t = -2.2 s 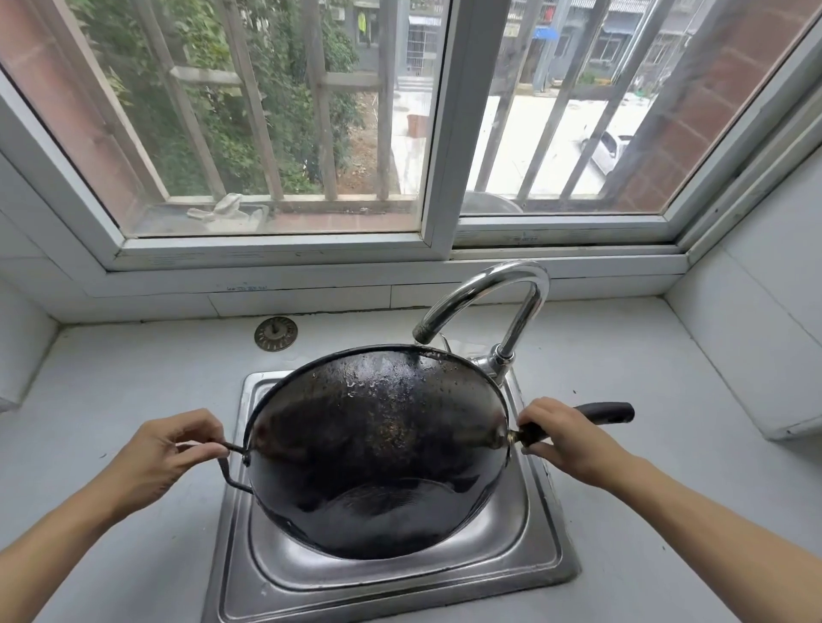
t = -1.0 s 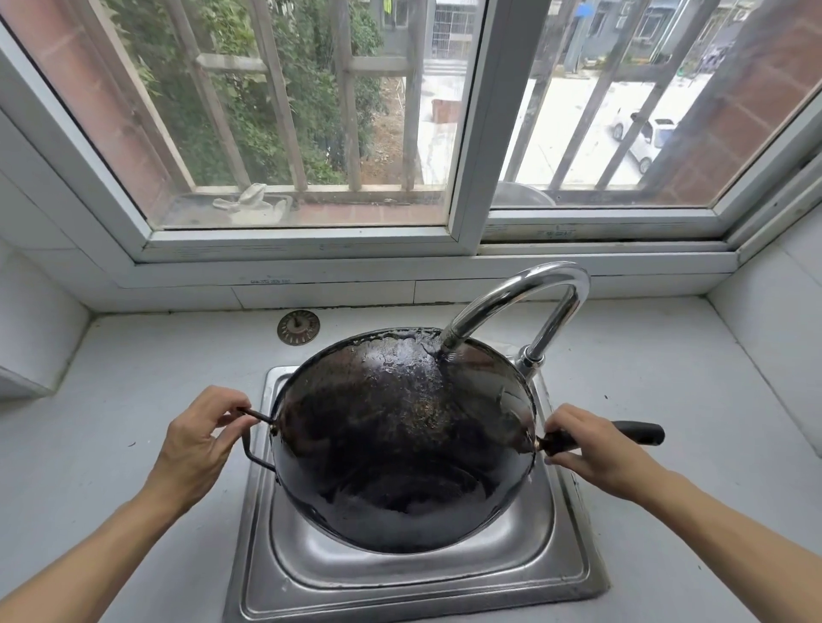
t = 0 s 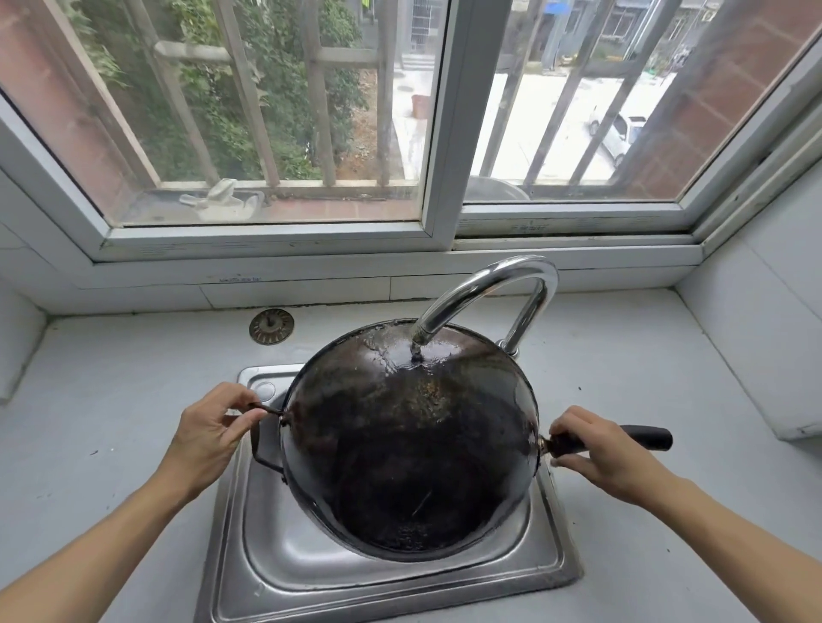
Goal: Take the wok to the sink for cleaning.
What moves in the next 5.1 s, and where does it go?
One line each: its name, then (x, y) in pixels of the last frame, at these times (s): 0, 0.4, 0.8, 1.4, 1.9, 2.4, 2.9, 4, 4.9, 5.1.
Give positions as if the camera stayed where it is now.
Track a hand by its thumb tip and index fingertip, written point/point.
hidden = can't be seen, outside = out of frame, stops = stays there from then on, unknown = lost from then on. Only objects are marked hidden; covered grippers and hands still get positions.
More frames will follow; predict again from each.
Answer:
black wok with long handle: (410, 439) (436, 436) (456, 437) (423, 436) (355, 429) (333, 438) (355, 479) (368, 529) stops
left hand: (263, 412)/(262, 409) (290, 394)/(289, 390) (309, 381)/(308, 378) (273, 398)/(269, 395) (196, 420)/(195, 415) (167, 439)/(168, 434) (188, 470)/(180, 470) (197, 553)/(184, 531) (221, 559)/(246, 476) (220, 556)/(244, 479)
right hand: (554, 464)/(557, 444) (575, 478)/(580, 457) (591, 495)/(593, 472) (565, 474)/(571, 452) (509, 441)/(509, 420) (493, 437)/(490, 415) (524, 450)/(516, 437) (530, 486)/(510, 473) (522, 479)/(509, 474) (525, 479)/(511, 472)

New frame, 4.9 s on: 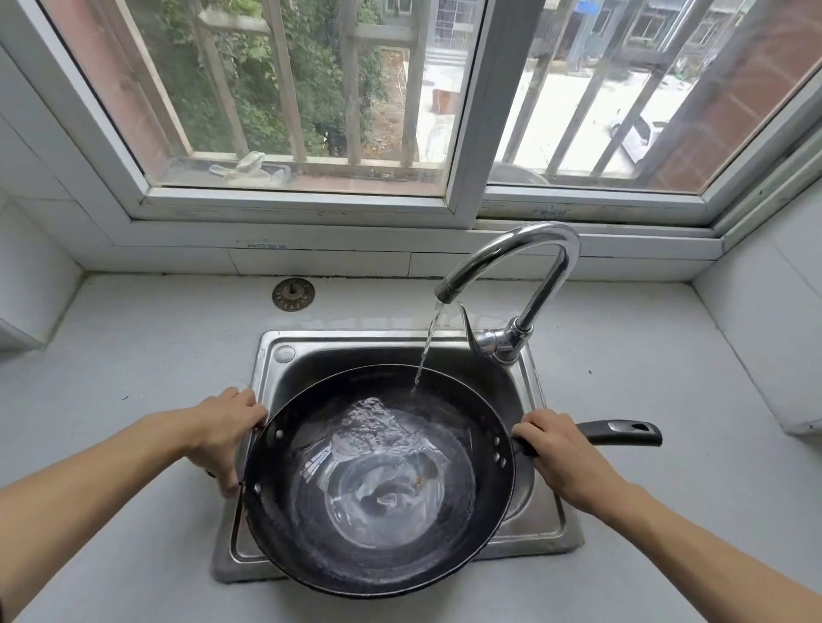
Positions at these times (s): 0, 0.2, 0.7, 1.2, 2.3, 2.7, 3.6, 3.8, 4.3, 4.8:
black wok with long handle: (380, 479) (380, 479) (368, 425) (371, 388) (371, 405) (374, 411) (367, 395) (362, 394) (364, 385) (406, 373)
left hand: (243, 497)/(267, 428) (243, 493)/(265, 430) (216, 461)/(235, 377) (220, 430)/(232, 354) (189, 399)/(226, 391) (192, 396)/(229, 387) (208, 400)/(219, 391) (198, 413)/(211, 405) (205, 425)/(217, 416) (252, 387)/(265, 383)
right hand: (530, 449)/(518, 443) (533, 448)/(519, 441) (524, 422)/(511, 409) (519, 408)/(502, 391) (520, 428)/(501, 404) (516, 436)/(504, 422) (524, 421)/(506, 407) (520, 409)/(504, 399) (520, 391)/(507, 385) (556, 399)/(542, 393)

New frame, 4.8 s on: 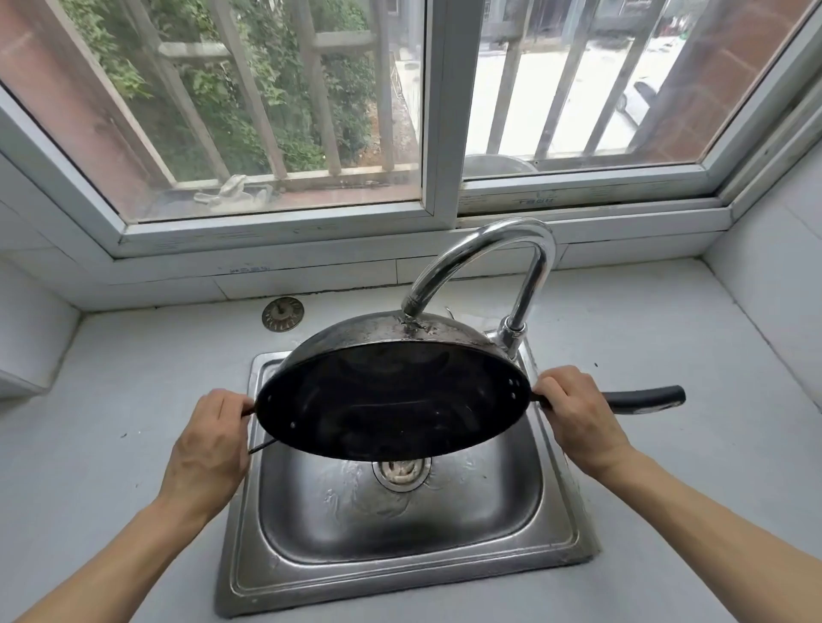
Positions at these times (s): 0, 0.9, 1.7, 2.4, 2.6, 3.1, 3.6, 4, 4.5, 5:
black wok with long handle: (393, 388) (457, 393) (449, 398) (360, 407) (342, 409) (329, 407) (345, 412) (359, 417) (381, 441) (386, 444)
left hand: (236, 417)/(248, 412) (291, 383)/(308, 373) (281, 385)/(298, 374) (207, 456)/(218, 447) (188, 476)/(199, 463) (182, 493)/(193, 474) (198, 476)/(208, 467) (201, 446)/(212, 439) (229, 424)/(239, 424) (234, 417)/(246, 417)
right hand: (556, 400)/(539, 395) (601, 447)/(594, 437) (594, 462)/(585, 447) (528, 398)/(513, 392) (503, 377)/(497, 379) (491, 361)/(480, 359) (512, 373)/(494, 368) (525, 389)/(502, 373) (545, 429)/(526, 399) (539, 430)/(523, 408)

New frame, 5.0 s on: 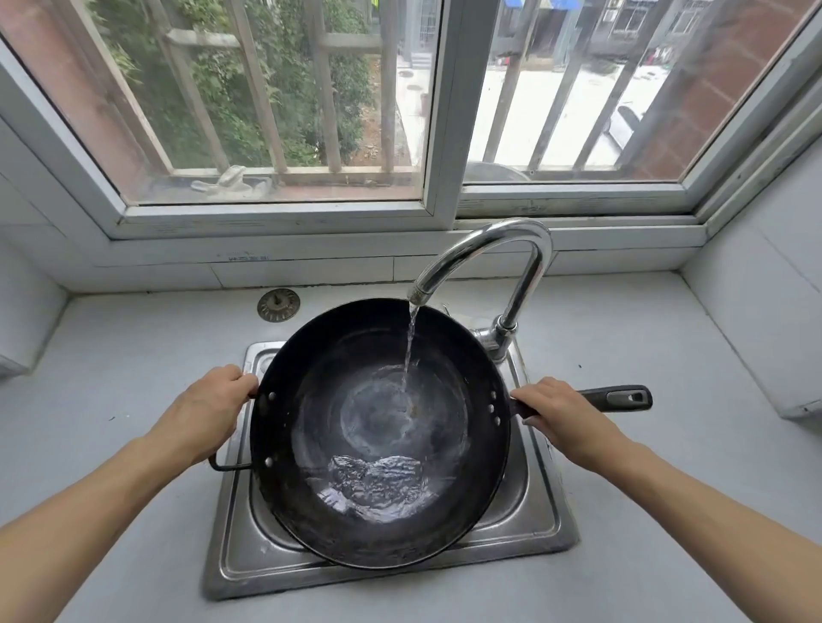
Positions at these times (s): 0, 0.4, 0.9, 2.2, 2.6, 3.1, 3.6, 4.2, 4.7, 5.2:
black wok with long handle: (380, 433) (376, 435) (373, 435) (361, 436) stops
left hand: (230, 402)/(242, 402) (235, 400)/(245, 403) (234, 398)/(243, 403) (229, 401)/(236, 391) (243, 395)/(244, 375) (246, 411)/(247, 387) (241, 440)/(248, 397) (241, 435)/(249, 395) (239, 439)/(249, 398) (215, 452)/(240, 398)
right hand: (527, 424)/(513, 402) (513, 413)/(501, 398) (510, 416)/(496, 394) (489, 401)/(483, 384) (460, 340)/(460, 319) (442, 320)/(453, 327) (444, 317)/(455, 328) (452, 308)/(460, 321) (455, 324)/(458, 318) (497, 408)/(479, 377)

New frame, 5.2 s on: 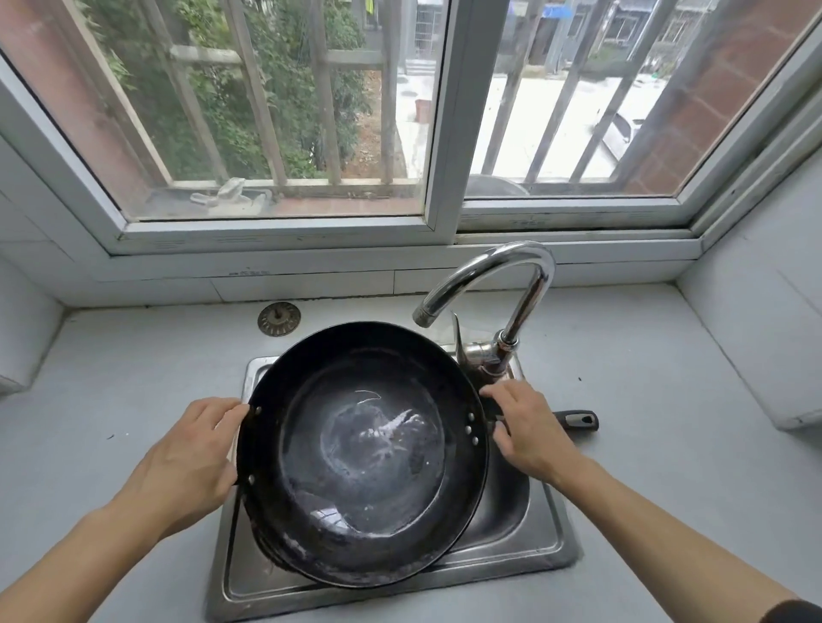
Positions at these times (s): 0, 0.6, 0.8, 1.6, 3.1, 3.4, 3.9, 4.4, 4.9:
black wok with long handle: (362, 453) (364, 453) (365, 452) (366, 452) (381, 523) (381, 524) (386, 519) (387, 508) (384, 491)
left hand: (218, 473)/(243, 417) (226, 492)/(240, 425) (205, 533)/(216, 431) (202, 512)/(234, 423) (196, 510)/(164, 517) (199, 515)/(174, 515) (196, 499)/(170, 496) (208, 487)/(186, 482) (207, 468)/(186, 468)
right hand: (500, 424)/(482, 393) (494, 446)/(490, 421) (494, 442)/(489, 425) (519, 453)/(502, 427) (546, 458)/(538, 439) (547, 454)/(541, 437) (550, 456)/(544, 439) (552, 450)/(546, 435) (547, 436)/(543, 423)

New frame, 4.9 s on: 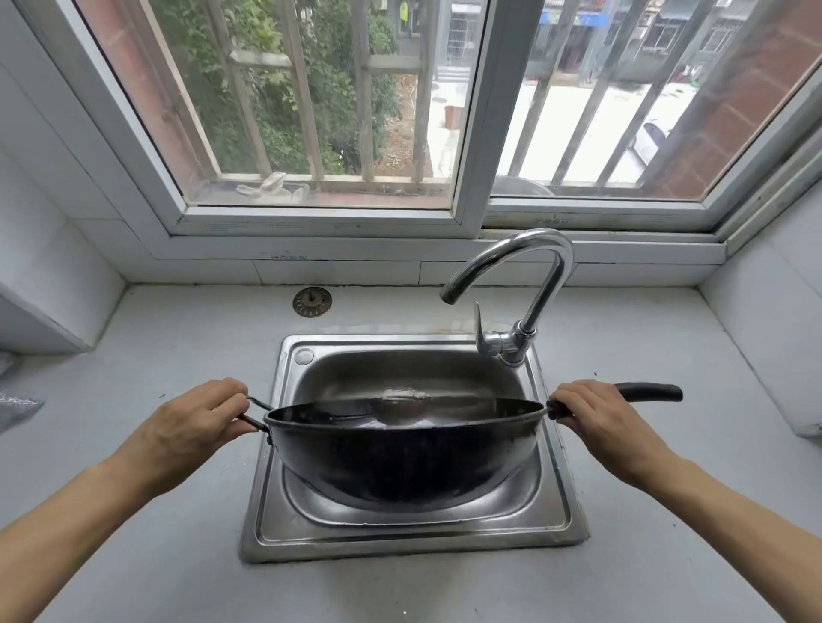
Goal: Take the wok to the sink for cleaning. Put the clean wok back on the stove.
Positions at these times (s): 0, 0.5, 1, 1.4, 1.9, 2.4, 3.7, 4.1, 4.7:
black wok with long handle: (406, 452) (401, 428) (401, 455) (401, 431) (403, 440) (392, 456) outside outside outside
left hand: (254, 417)/(235, 416) (243, 416)/(227, 413) (241, 425)/(223, 421) (242, 418)/(228, 416) (239, 422)/(218, 414) (222, 438)/(197, 424) outside outside outside
right hand: (560, 416)/(556, 405) (559, 422)/(553, 403) (564, 426)/(561, 408) (565, 433)/(560, 418) (568, 419)/(570, 407) (572, 449)/(568, 423) outside outside unknown

